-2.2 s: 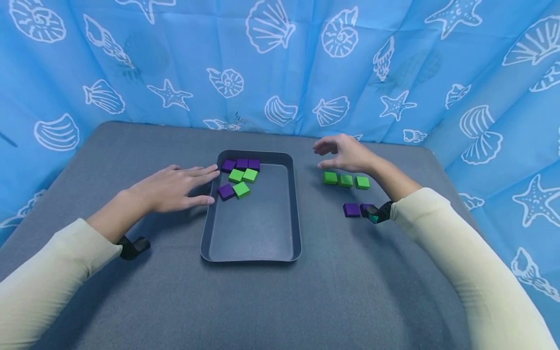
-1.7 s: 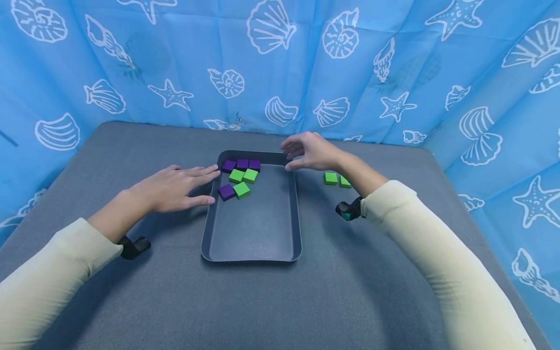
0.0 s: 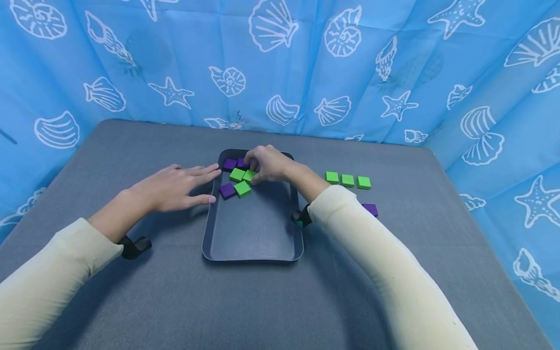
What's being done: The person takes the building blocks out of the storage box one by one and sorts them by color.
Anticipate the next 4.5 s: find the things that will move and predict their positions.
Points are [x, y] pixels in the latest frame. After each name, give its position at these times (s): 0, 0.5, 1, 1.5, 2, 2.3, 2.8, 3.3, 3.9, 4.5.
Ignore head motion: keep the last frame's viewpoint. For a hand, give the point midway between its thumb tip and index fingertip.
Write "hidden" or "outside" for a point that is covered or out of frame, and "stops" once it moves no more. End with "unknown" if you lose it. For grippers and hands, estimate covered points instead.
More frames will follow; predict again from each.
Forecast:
green square block: [249, 176] [252, 174] [269, 167] [297, 165] [313, 172] [314, 176] stops
right hand: [253, 173] [257, 170] [275, 164] [304, 163] [320, 169] [322, 173] [321, 175] [307, 164] [269, 175] [248, 186]

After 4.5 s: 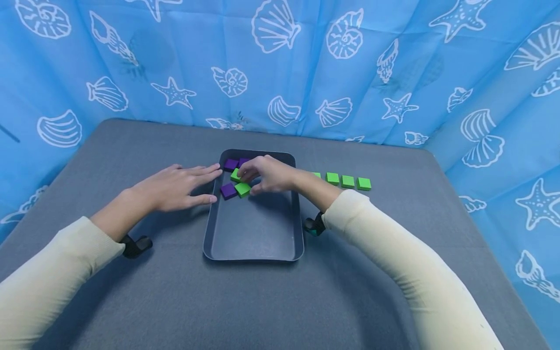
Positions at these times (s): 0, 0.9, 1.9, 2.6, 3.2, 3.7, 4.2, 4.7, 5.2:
green square block: [242, 189] [250, 183] [321, 167] [371, 174] [382, 185] stops
right hand: [249, 186] [256, 180] [329, 166] [379, 172] [390, 184] [389, 183] [360, 156] [310, 152] [270, 164]

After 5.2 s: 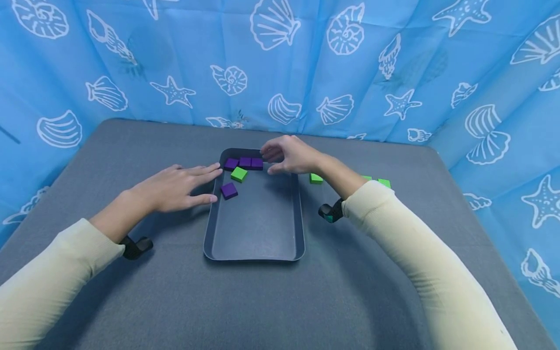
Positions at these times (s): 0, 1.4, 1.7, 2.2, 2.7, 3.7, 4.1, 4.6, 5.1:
green square block: [239, 174] [236, 175] [237, 175] [245, 177] [269, 175] [362, 178] [390, 181] [404, 186] [400, 189]
right hand: [270, 163] [240, 175] [240, 175] [248, 173] [273, 173] [367, 177] [396, 179] [411, 186] [406, 189]

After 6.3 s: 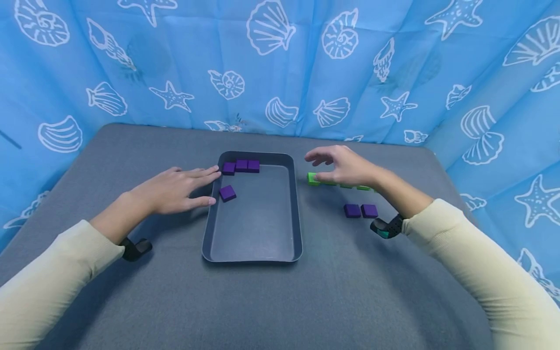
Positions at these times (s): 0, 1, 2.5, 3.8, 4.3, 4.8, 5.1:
purple square block: [227, 193] [227, 193] [246, 190] [328, 197] [335, 207] stops
right hand: [314, 169] [245, 181] [252, 185] [338, 194] [345, 206] [344, 208] [342, 204]

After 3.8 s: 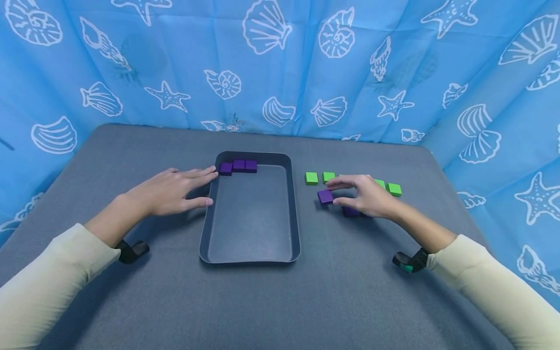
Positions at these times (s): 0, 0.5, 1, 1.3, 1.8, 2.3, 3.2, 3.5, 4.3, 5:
purple square block: [326, 196] [333, 206] stops
purple square block: [251, 166] [251, 166] [251, 166] [251, 166] [251, 166] [251, 166] [251, 166] [250, 167] [248, 169] [257, 177]
right hand: [336, 194] [343, 206] [342, 207] [340, 203] [316, 177] [281, 165] [256, 166] [256, 166] [254, 165] [262, 173]

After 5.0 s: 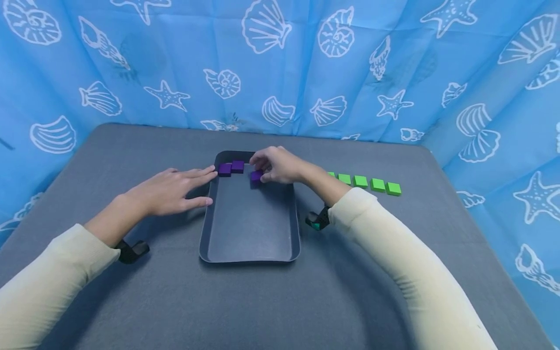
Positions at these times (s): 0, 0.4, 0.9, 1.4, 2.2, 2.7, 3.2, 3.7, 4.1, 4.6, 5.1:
purple square block: [256, 177] [271, 189] [300, 192] [313, 199] [314, 206] [314, 206] [314, 206] [314, 206] hidden hidden hidden
right hand: [262, 172] [276, 186] [305, 191] [320, 199] [320, 207] [309, 180] [286, 161] [263, 164] [250, 164] [242, 166] [243, 164]

